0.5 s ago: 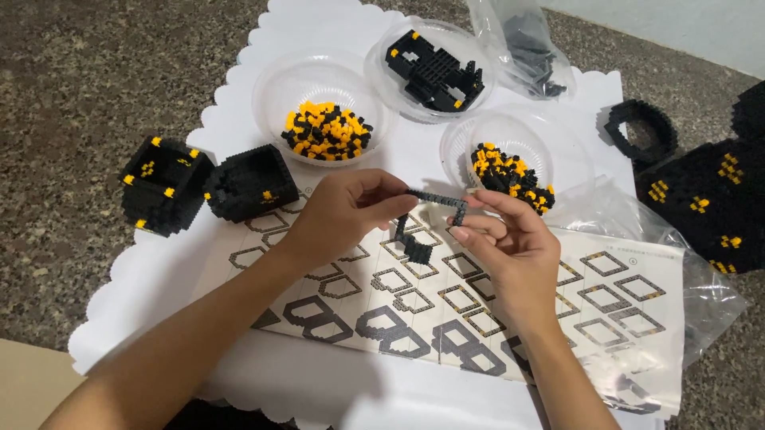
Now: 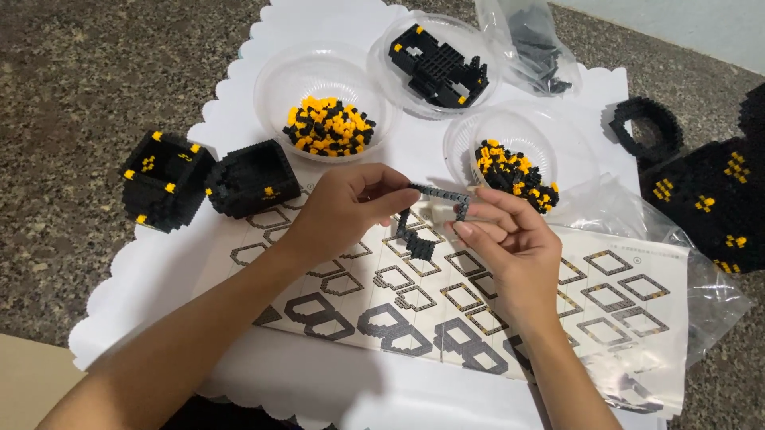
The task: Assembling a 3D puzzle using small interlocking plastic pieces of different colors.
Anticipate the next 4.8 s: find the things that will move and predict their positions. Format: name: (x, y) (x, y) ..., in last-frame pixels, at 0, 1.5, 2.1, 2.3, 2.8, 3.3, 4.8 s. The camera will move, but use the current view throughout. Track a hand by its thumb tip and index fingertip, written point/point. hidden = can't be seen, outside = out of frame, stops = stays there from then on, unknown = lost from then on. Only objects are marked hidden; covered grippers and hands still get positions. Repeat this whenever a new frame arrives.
partly built black brick frame: (429, 211) (420, 202) (421, 209) (381, 186) (265, 133) (390, 193) (396, 230)
tiny black brick: hidden hidden hidden hidden (532, 145) (440, 219) hidden
left hand: (414, 195)/(416, 195) (411, 184)/(407, 185) (410, 187)/(411, 195) (369, 156)/(381, 165) (229, 103)/(242, 113) (372, 168)/(376, 169) (416, 207)/(430, 195)
right hand: (461, 231)/(478, 192) (529, 168)/(531, 145) (513, 185)/(507, 172) (514, 175)/(511, 164) (529, 152)/(542, 125) (438, 235)/(435, 214) (419, 248)/(422, 225)

